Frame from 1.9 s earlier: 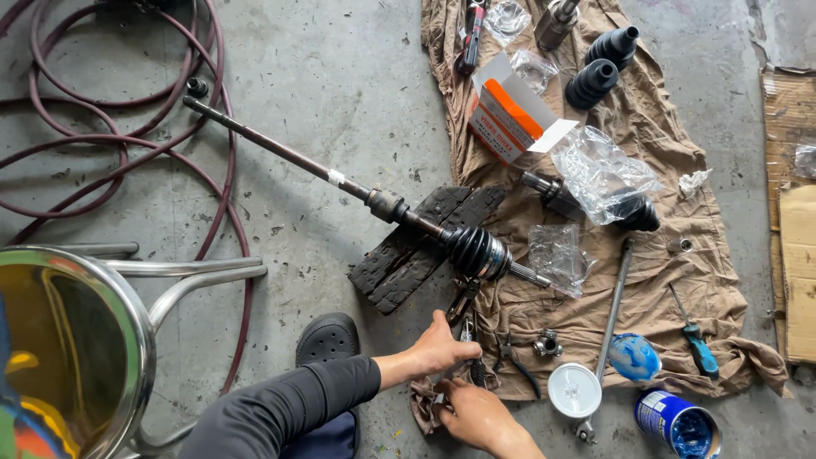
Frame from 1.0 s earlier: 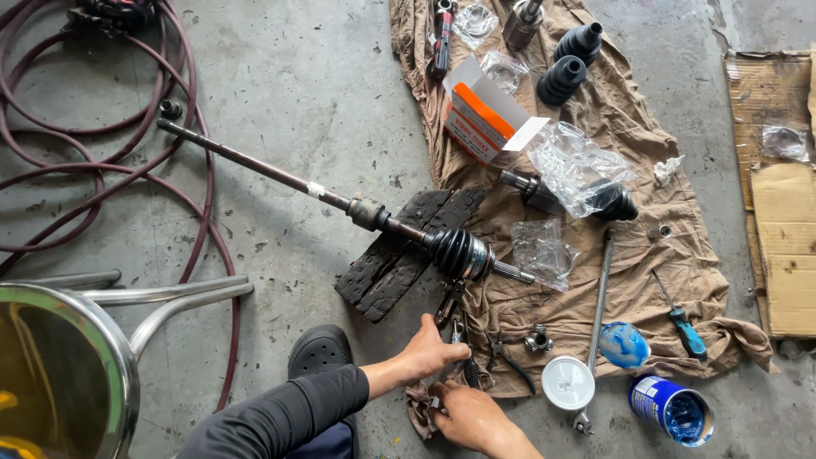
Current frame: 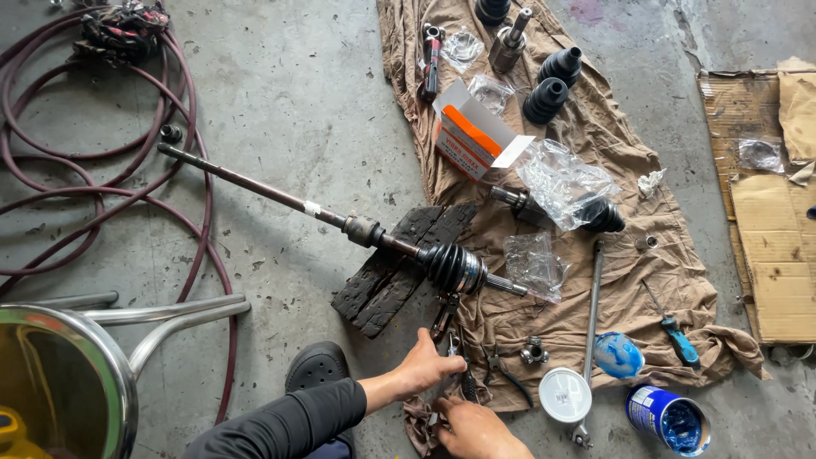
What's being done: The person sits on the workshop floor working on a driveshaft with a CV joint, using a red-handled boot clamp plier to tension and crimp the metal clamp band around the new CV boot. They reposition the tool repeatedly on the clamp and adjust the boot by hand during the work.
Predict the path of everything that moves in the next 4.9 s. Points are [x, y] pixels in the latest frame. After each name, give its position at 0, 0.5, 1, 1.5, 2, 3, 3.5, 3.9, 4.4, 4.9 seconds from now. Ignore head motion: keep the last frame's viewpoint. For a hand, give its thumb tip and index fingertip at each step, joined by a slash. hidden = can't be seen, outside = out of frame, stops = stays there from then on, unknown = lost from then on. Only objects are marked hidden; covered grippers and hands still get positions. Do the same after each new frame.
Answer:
red-handled boot clamp tool: [440, 326] [443, 325] [437, 343] [441, 344] [444, 338] stops
silver combination wrench: [440, 408] [439, 410] [447, 388] [458, 367] [455, 364] [457, 365] [464, 343] [480, 341] [490, 321] [511, 317]
left hand: [462, 364]/[433, 340] [465, 358]/[435, 336] [461, 371]/[438, 352] [465, 366]/[440, 356] [444, 340]/[442, 358] [443, 342]/[434, 337] [446, 339]/[440, 337] stops
right hand: [443, 431]/[435, 404] [439, 429]/[434, 403] [463, 412]/[455, 398] [466, 371]/[441, 367] [460, 371]/[446, 360] [458, 366]/[451, 360] [466, 341]/[461, 339] [474, 328]/[472, 330] [480, 303]/[484, 311] [498, 304]/[505, 313]

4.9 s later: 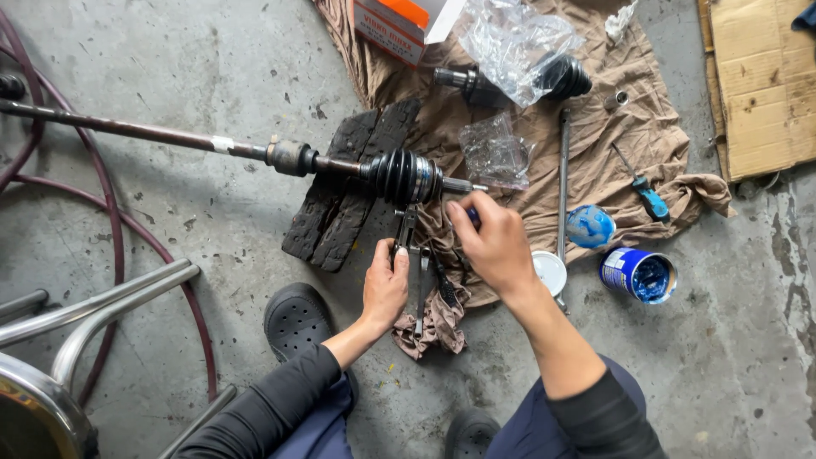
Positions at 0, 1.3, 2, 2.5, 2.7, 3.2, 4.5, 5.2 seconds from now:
silver combination wrench: [467, 219] [423, 300] [425, 300] [415, 296] [414, 297] [409, 307] [246, 317] [414, 275]
right hand: [450, 207]/[460, 215] [431, 326]/[426, 314] [437, 330]/[434, 312] [411, 305]/[417, 284] [410, 307]/[413, 284] [400, 317]/[414, 285] [340, 305]/[319, 293] [423, 260]/[406, 271]

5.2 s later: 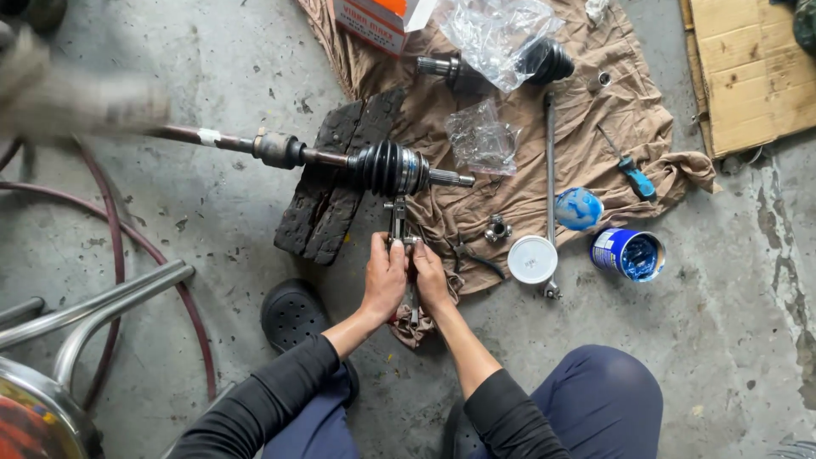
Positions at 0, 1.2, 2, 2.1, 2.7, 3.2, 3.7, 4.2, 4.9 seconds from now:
silver combination wrench: [412, 261] [411, 263] [410, 265] [411, 265] [409, 266] [405, 287] [405, 288] [402, 282] [406, 276]
left hand: [399, 240]/[396, 240] [398, 242]/[396, 245] [398, 242]/[398, 243] [398, 242]/[398, 243] [398, 243]/[399, 245] [406, 260]/[393, 243] [410, 276]/[394, 255] [407, 290]/[404, 285] [397, 291]/[393, 271]

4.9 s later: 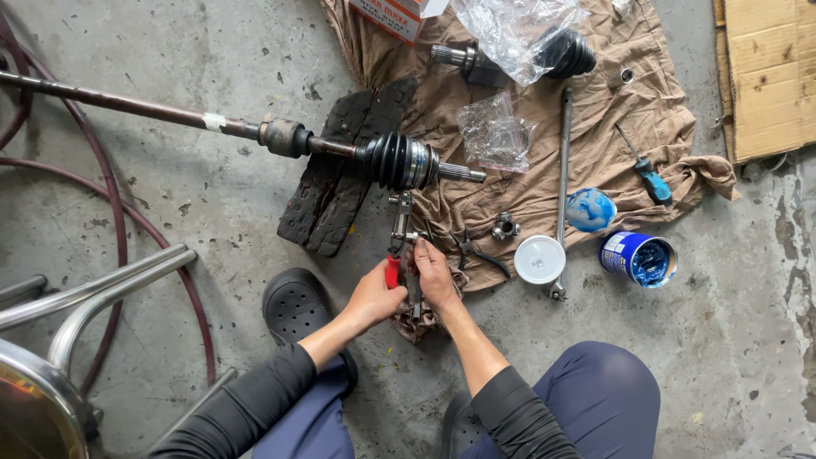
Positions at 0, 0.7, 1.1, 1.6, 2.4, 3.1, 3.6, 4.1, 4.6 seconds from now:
left hand: [402, 289]/[399, 267] [412, 283]/[399, 265] [418, 276]/[403, 261] [409, 274]/[404, 262] [408, 276]/[404, 278] [402, 278]/[400, 277] [400, 282]/[396, 282] [403, 281]/[400, 281] [406, 279]/[405, 272]
right hand: [419, 242]/[406, 257] [423, 244]/[407, 257] [419, 245]/[402, 257] [413, 245]/[402, 253] [444, 169]/[431, 127] [450, 161]/[437, 114] [449, 157]/[439, 124] [445, 164]/[438, 120] [401, 277]/[390, 271]

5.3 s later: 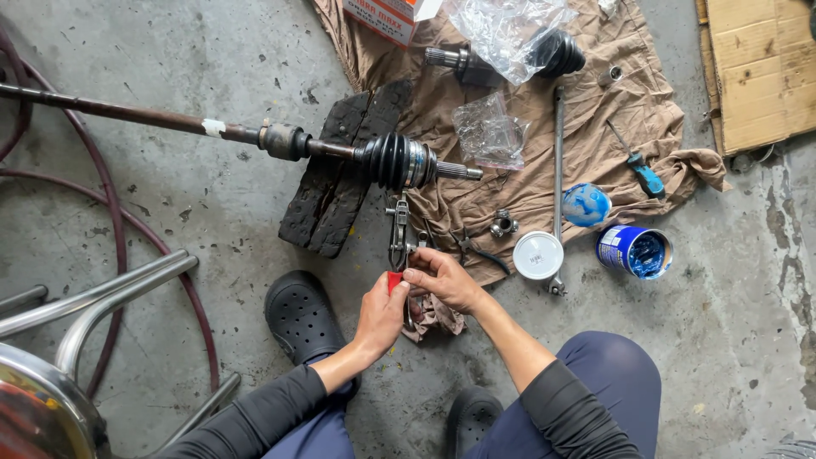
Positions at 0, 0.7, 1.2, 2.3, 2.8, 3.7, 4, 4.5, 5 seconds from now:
silver combination wrench: [416, 265] [419, 251] [414, 220] [417, 224] [418, 229] [414, 246] stops
left hand: [405, 282]/[410, 283] [407, 280]/[405, 283] [407, 277]/[405, 282] [402, 275]/[398, 281] [401, 263]/[397, 286] [402, 246]/[401, 246] stops
right hand: [409, 272]/[403, 267] [414, 260]/[409, 241] [424, 235]/[418, 219] [430, 202]/[420, 201] [422, 209]/[415, 213] [411, 238]/[400, 249] [409, 245]/[397, 257] [415, 240]/[392, 261] [415, 237]/[391, 256]

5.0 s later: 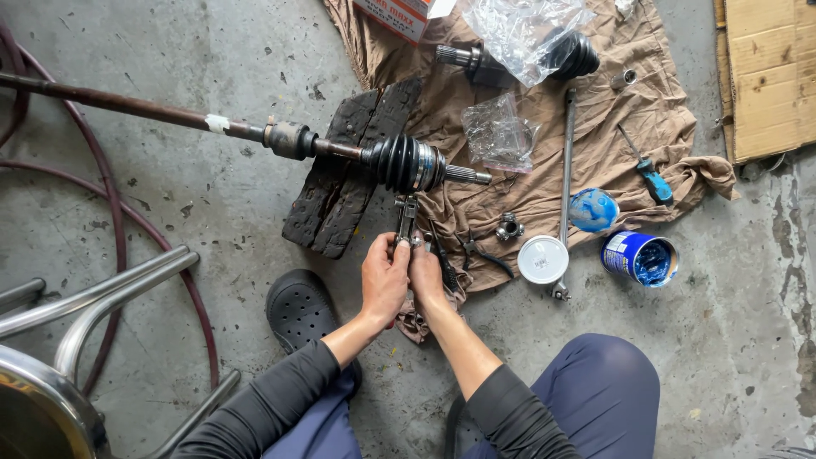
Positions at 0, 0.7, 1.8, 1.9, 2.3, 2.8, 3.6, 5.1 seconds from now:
silver combination wrench: [420, 241] [440, 240] [425, 213] [426, 214] [424, 215] [422, 255] [415, 277] [451, 217]
left hand: [405, 240]/[406, 241] [404, 240]/[404, 241] [410, 243]/[405, 241] [411, 243]/[407, 241] [410, 243]/[405, 241] [409, 244]/[408, 245] [418, 265]/[414, 253] [419, 258]/[415, 241]
right hand: [418, 234]/[394, 252] [454, 240]/[446, 262] [443, 242]/[443, 248] [445, 241]/[442, 245] [447, 240]/[450, 246] [424, 266]/[426, 265] [415, 283]/[417, 253] [464, 223]/[467, 206]

